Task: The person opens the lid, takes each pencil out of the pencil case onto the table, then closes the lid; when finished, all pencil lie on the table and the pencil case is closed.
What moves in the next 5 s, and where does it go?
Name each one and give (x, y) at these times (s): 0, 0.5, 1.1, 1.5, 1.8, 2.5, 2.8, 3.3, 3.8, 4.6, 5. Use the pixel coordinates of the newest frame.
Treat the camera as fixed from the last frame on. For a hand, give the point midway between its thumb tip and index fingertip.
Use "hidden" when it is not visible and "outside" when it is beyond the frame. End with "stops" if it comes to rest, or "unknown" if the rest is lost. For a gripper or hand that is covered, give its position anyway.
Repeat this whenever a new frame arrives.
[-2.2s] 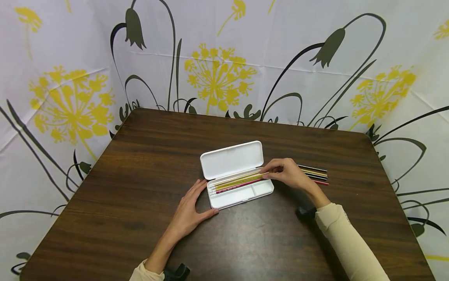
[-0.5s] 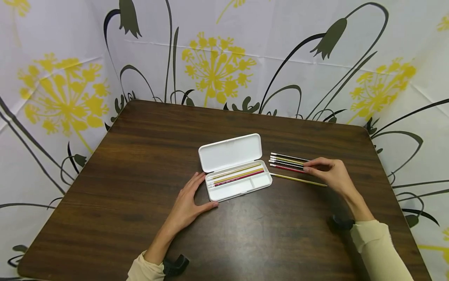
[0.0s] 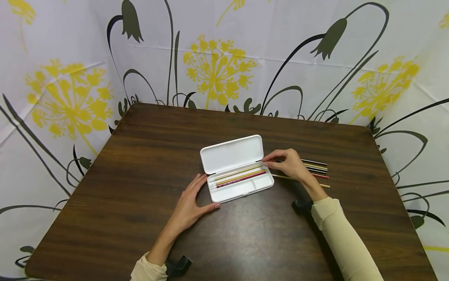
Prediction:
pale yellow pencil: (238, 174) (238, 174) (237, 175) (237, 173) (240, 169) (284, 166) (297, 171) (299, 175) stops
right hand: (256, 162) (251, 166) (248, 170) (249, 169) (257, 163) (302, 168) (316, 175) (314, 176) (311, 174) (252, 167) (250, 171)

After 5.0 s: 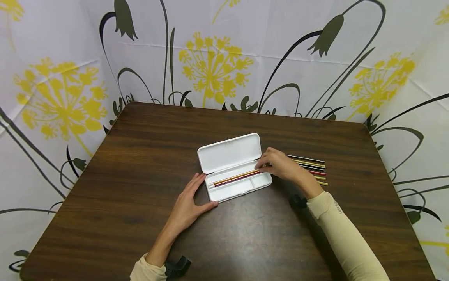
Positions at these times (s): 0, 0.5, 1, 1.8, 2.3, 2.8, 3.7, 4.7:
orange-yellow pencil: (236, 177) (237, 176) (250, 167) (300, 168) (298, 169) stops
right hand: (248, 169) (251, 169) (268, 165) (320, 173) (317, 172) (312, 174) (278, 164) (250, 171)

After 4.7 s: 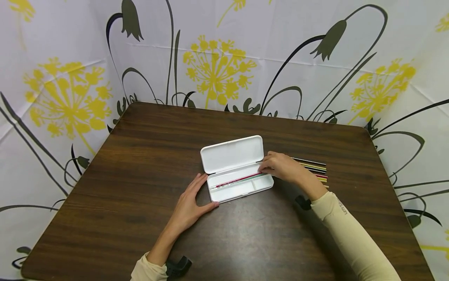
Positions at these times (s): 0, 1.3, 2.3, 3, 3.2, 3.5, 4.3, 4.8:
red pencil: (239, 180) (245, 173) (299, 174) stops
right hand: (252, 172) (264, 167) (317, 177) (314, 181) (308, 177) (282, 172) (252, 172) (252, 172)

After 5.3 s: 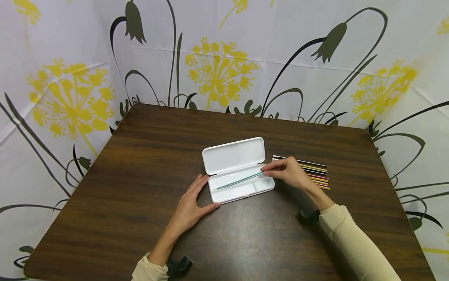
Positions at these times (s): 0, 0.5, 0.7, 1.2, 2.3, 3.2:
light teal pencil: (240, 180) (266, 170) (288, 170) (300, 171) (294, 173) (294, 173)
right hand: (255, 172) (285, 166) (308, 170) (319, 175) (285, 160) (258, 149)

